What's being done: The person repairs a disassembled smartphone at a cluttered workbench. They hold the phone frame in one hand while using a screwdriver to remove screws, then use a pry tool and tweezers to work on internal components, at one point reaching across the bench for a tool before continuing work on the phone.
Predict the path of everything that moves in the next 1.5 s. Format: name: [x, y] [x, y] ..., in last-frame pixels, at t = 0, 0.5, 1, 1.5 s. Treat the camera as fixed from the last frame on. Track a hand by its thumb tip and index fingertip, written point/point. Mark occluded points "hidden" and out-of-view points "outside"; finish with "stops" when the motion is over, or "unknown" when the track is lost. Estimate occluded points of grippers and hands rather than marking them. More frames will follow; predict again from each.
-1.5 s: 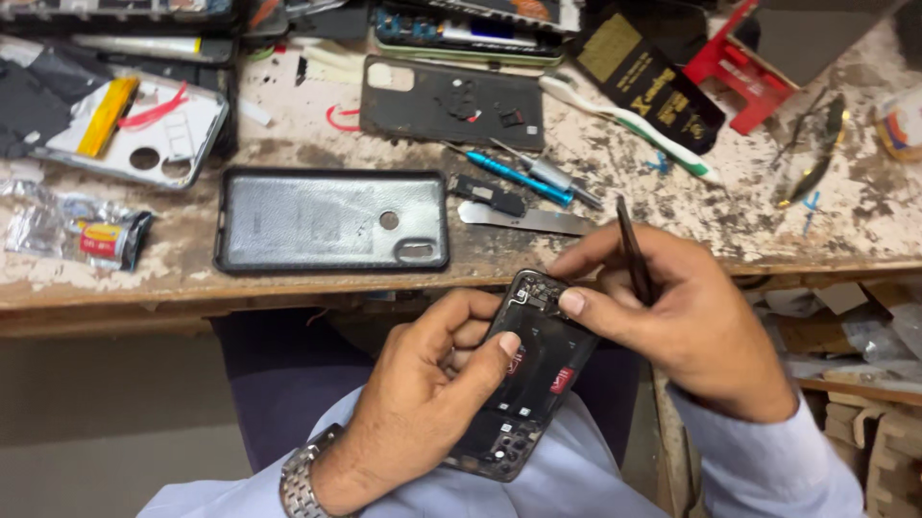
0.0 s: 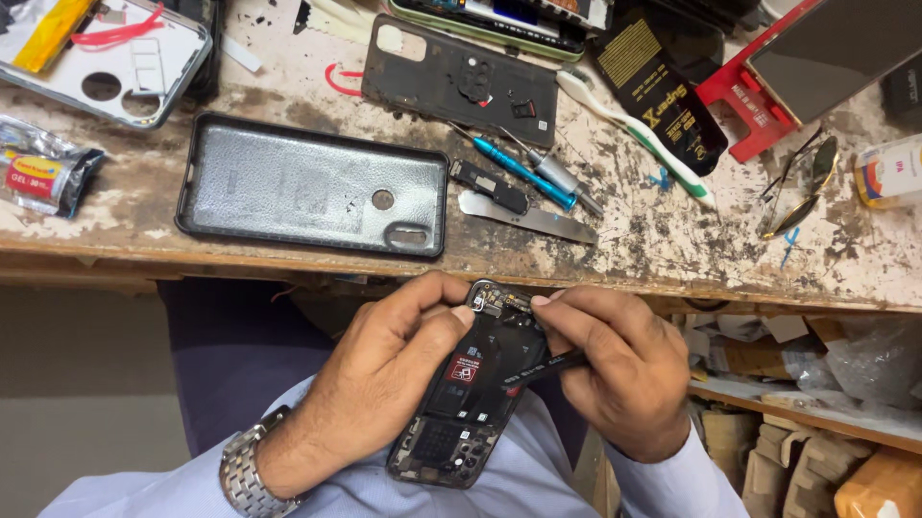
left hand: [464, 312]/[481, 316] [473, 308]/[482, 315] [479, 308]/[479, 322] [472, 311]/[499, 274]
right hand: [555, 326]/[545, 299] [575, 338]/[550, 309] [558, 327]/[548, 308] [571, 360]/[531, 307]

